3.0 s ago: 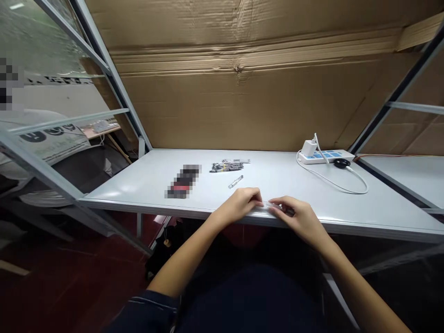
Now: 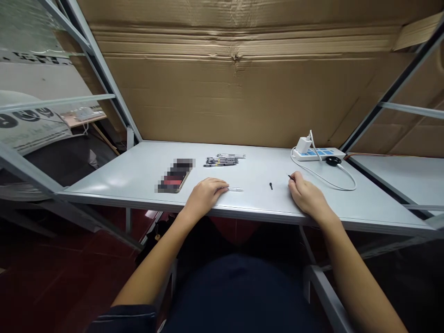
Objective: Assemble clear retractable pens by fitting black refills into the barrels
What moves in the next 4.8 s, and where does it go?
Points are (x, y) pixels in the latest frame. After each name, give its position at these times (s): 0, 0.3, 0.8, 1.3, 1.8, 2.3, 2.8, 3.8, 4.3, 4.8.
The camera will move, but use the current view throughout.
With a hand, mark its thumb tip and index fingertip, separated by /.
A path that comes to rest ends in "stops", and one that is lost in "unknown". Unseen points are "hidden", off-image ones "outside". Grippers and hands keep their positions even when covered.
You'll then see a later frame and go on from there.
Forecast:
clear pen barrel: (232, 190) (233, 189) (234, 190) (233, 183) (247, 187) (256, 202) (249, 194) (241, 191) (253, 193) (245, 189)
pen front section with black refill: (291, 177) (278, 179) hidden hidden hidden (278, 172) (273, 171) hidden hidden hidden
small black pen part: (271, 186) (271, 186) (271, 186) (271, 186) (269, 183) (265, 179) hidden hidden hidden hidden
left hand: (227, 188)/(230, 188) (228, 188)/(230, 189) (237, 190)/(239, 191) (236, 177)/(234, 177) (253, 188)/(251, 187) (266, 194)/(264, 194) (259, 187)/(256, 185) (249, 192)/(251, 193) (257, 197)/(258, 197) (246, 191)/(245, 190)
right hand: (289, 184)/(287, 184) (278, 185)/(276, 187) (269, 178)/(271, 187) (272, 177)/(271, 182) (266, 184)/(270, 190) (264, 173)/(258, 183) (274, 168)/(253, 168) (250, 191)/(241, 174) (260, 180)/(256, 166) (255, 191)/(250, 190)

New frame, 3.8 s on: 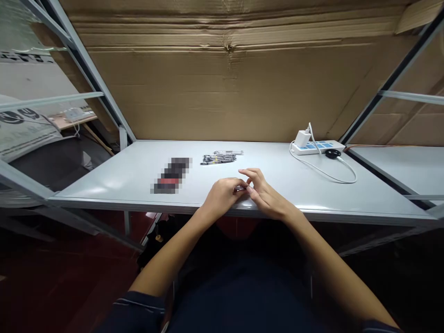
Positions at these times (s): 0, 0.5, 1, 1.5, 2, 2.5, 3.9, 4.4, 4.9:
clear pen barrel: (240, 189) (253, 191) (244, 187) (244, 183) (246, 186) (246, 188) (225, 152) (223, 150) hidden
left hand: (248, 190)/(250, 191) (256, 195)/(257, 194) (245, 188)/(244, 188) (245, 186)/(243, 185) (246, 188)/(243, 187) (246, 188)/(242, 189) (214, 161)/(212, 152) (218, 165)/(216, 161) (221, 187)/(225, 188)
right hand: (249, 188)/(239, 171) (259, 176)/(254, 162) (254, 189)/(249, 188) (252, 187)/(255, 187) (255, 182)/(254, 190) (254, 188)/(252, 192) (233, 151)/(232, 154) (227, 153)/(230, 153) (245, 189)/(243, 186)

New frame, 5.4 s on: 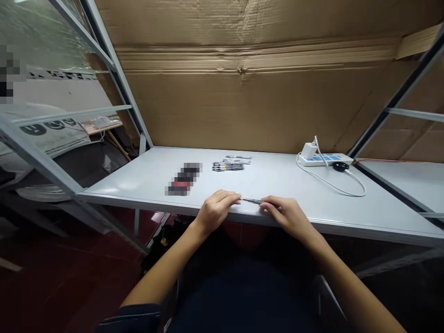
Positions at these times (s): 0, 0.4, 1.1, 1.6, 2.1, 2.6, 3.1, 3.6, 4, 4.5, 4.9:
retractable pen with gray grip: (254, 201) (255, 201) (261, 198) (257, 200) (257, 200) (258, 199) (265, 198) (273, 196) (273, 196) (289, 190) (289, 189)
black refill with yellow end: hidden hidden hidden hidden hidden hidden (252, 199) (263, 194) (264, 193) stops
left hand: (237, 202)/(244, 199) (240, 198)/(239, 197) (234, 192)/(233, 204) (236, 201)/(235, 197) (235, 194)/(231, 200) (233, 193)/(230, 204) (228, 191)/(228, 200) (234, 202)/(237, 188) (271, 216)/(267, 193) (272, 217)/(261, 188) (271, 218)/(263, 193)
right hand: (263, 205)/(260, 210) (265, 205)/(260, 203) (268, 201)/(268, 201) (265, 200)/(263, 203) (265, 201)/(264, 203) (266, 201)/(263, 204) (269, 200)/(266, 200) (281, 197)/(276, 198) (280, 198)/(274, 198) (298, 190)/(292, 191) (295, 193)/(292, 190)

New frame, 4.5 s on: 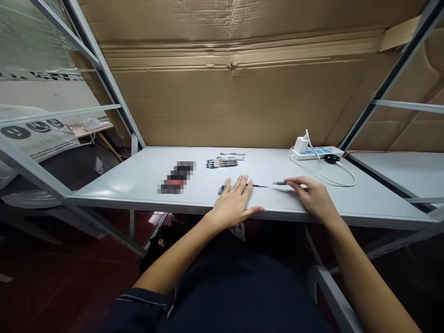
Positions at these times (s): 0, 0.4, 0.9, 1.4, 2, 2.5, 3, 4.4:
black refill with yellow end: (259, 186) (257, 186) (258, 186) (257, 185) (255, 182) (249, 183) (258, 184) (273, 193)
left hand: (265, 210)/(254, 183) (264, 211)/(256, 187) (264, 211)/(256, 188) (264, 211)/(254, 186) (261, 208)/(250, 178) (238, 189)/(235, 170) (246, 188)/(251, 191) (254, 200)/(274, 194)
right hand: (289, 183)/(284, 185) (287, 186)/(284, 184) (283, 190)/(278, 184) (280, 187)/(275, 180) (278, 184)/(272, 180) (286, 187)/(278, 179) (275, 197)/(265, 197) (276, 194)/(273, 187)

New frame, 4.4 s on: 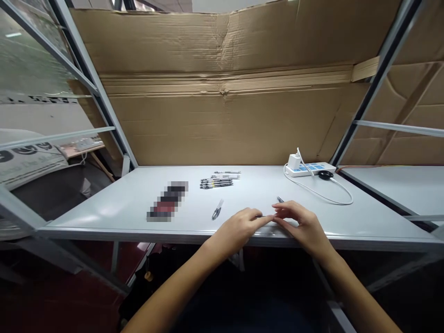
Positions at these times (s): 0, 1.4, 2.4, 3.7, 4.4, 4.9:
retractable pen with gray grip: (280, 200) (269, 216) hidden (255, 220) (253, 222) (251, 224)
clear pen barrel with clip: (218, 210) (218, 210) (218, 210) (238, 219) hidden hidden
black refill with yellow end: (272, 217) (252, 216) hidden hidden hidden hidden
left hand: (253, 226)/(274, 219) (255, 217)/(255, 222) (256, 213)/(262, 207) (237, 221)/(243, 222) (241, 222)/(247, 224) (241, 223)/(247, 226)
right hand: (275, 219)/(271, 210) (272, 220)/(264, 217) (256, 225)/(248, 229) (260, 225)/(248, 219) (260, 223)/(254, 224) (253, 224)/(255, 232)

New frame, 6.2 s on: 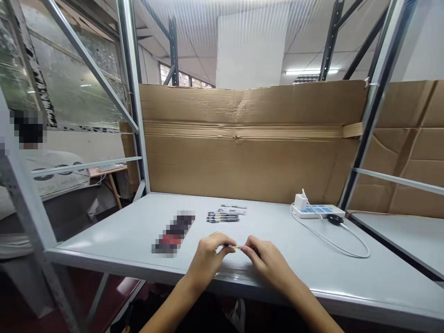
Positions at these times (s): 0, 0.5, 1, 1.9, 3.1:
retractable pen with gray grip: (241, 248) (239, 251) (238, 254) (247, 255) (227, 205)
left hand: (234, 247)/(237, 249) (232, 250)/(235, 252) (229, 251)/(233, 254) (233, 252)/(235, 250) (232, 225)/(229, 217)
right hand: (243, 246)/(245, 260) (242, 250)/(241, 260) (241, 257)/(239, 260) (257, 259)/(252, 258) (227, 209)/(228, 207)

